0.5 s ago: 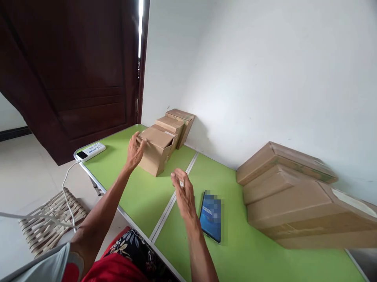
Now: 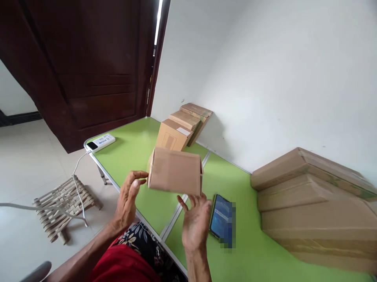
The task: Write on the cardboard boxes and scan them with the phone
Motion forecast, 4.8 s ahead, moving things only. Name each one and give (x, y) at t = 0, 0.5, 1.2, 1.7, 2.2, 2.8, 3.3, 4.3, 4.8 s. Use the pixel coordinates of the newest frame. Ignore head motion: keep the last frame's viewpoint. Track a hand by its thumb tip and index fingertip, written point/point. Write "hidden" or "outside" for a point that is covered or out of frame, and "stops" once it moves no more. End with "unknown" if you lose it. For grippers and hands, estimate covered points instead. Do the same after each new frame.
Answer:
cardboard box with torn corner: (176, 172) (169, 201) (180, 201) (199, 214) (201, 240) (189, 192) (195, 211) (184, 264) (181, 266)
left hand: (139, 176)/(148, 174) (141, 185)/(154, 181) (148, 209)/(157, 174) (165, 207)/(168, 180) (177, 251)/(178, 175) (183, 232)/(176, 174) (222, 196)/(204, 173) (212, 243)/(206, 221) (211, 251)/(207, 223)
right hand: (209, 198)/(194, 183) (201, 216)/(191, 200) (193, 249)/(206, 214) (168, 234)/(189, 216) (226, 239)/(213, 208) (219, 199)/(216, 177) (226, 231)/(237, 208) (232, 265)/(229, 254) (226, 245)/(223, 252)

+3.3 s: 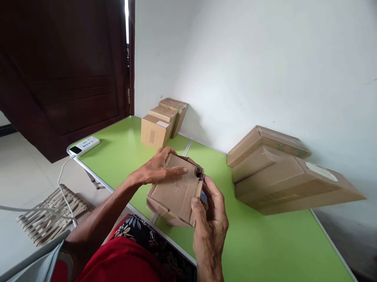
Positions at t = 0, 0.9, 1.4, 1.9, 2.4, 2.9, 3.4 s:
pen with black grip: (189, 185) (189, 185) (189, 185) (195, 196) (212, 228) (231, 244) (220, 233)
cardboard box with torn corner: (176, 190) (167, 233) (166, 233) (168, 232) (172, 234) stops
left hand: (190, 169)/(179, 157) (184, 207)/(178, 191) (181, 211)/(178, 192) (178, 206)/(183, 187) (178, 206)/(183, 188) (178, 205)/(182, 188) (174, 205)/(181, 190)
right hand: (195, 196)/(205, 178) (196, 217)/(198, 213) (202, 212)/(203, 220) unknown

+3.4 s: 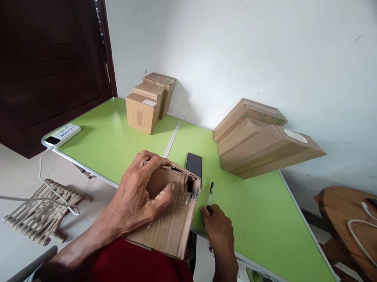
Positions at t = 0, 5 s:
cardboard box with torn corner: (167, 210) (322, 208)
left hand: (166, 184)/(173, 168) (273, 222)/(257, 198)
right hand: (207, 207)/(205, 213) (293, 226)/(299, 220)

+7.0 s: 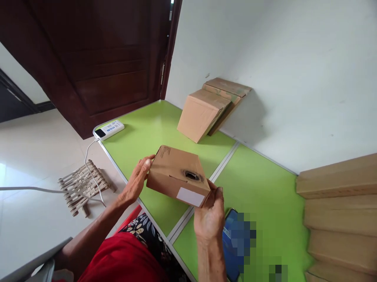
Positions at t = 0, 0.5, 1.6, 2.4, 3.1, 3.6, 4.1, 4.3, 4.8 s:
pen with black grip: (277, 274) (277, 274) (277, 274) (277, 274) (277, 274) outside outside outside outside
small printed cardboard box with round hole: (178, 176) (197, 192) (209, 253) (161, 265) outside outside outside outside outside
left hand: (148, 159)/(158, 159) (168, 199)/(181, 193) (193, 232)/(189, 190) (167, 219)/(166, 184) (157, 247)/(161, 196) (177, 280)/(174, 204) outside/(175, 203) outside/(175, 203) (173, 281)/(171, 204)
right hand: (216, 185)/(202, 178) (256, 240)/(229, 185) (246, 234)/(255, 200) (186, 225)/(218, 213) outside outside outside outside outside

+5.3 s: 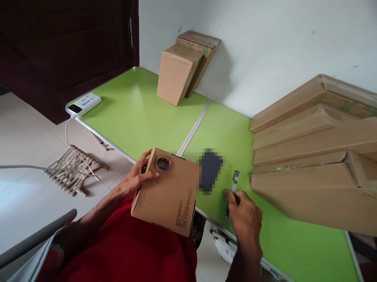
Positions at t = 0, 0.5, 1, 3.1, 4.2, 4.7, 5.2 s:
pen with black grip: (233, 192) (223, 183) (223, 183) (223, 183) (223, 183) (223, 183) hidden
smartphone: (209, 171) (209, 171) hidden (196, 162) (194, 166) stops
small printed cardboard box with round hole: (167, 191) (167, 189) (167, 188) (151, 188) hidden hidden hidden
left hand: (158, 173)/(153, 150) (157, 171)/(156, 153) (153, 171)/(156, 155) (140, 172)/(143, 150) unknown
right hand: (230, 192)/(230, 198) (202, 174)/(217, 181) unknown

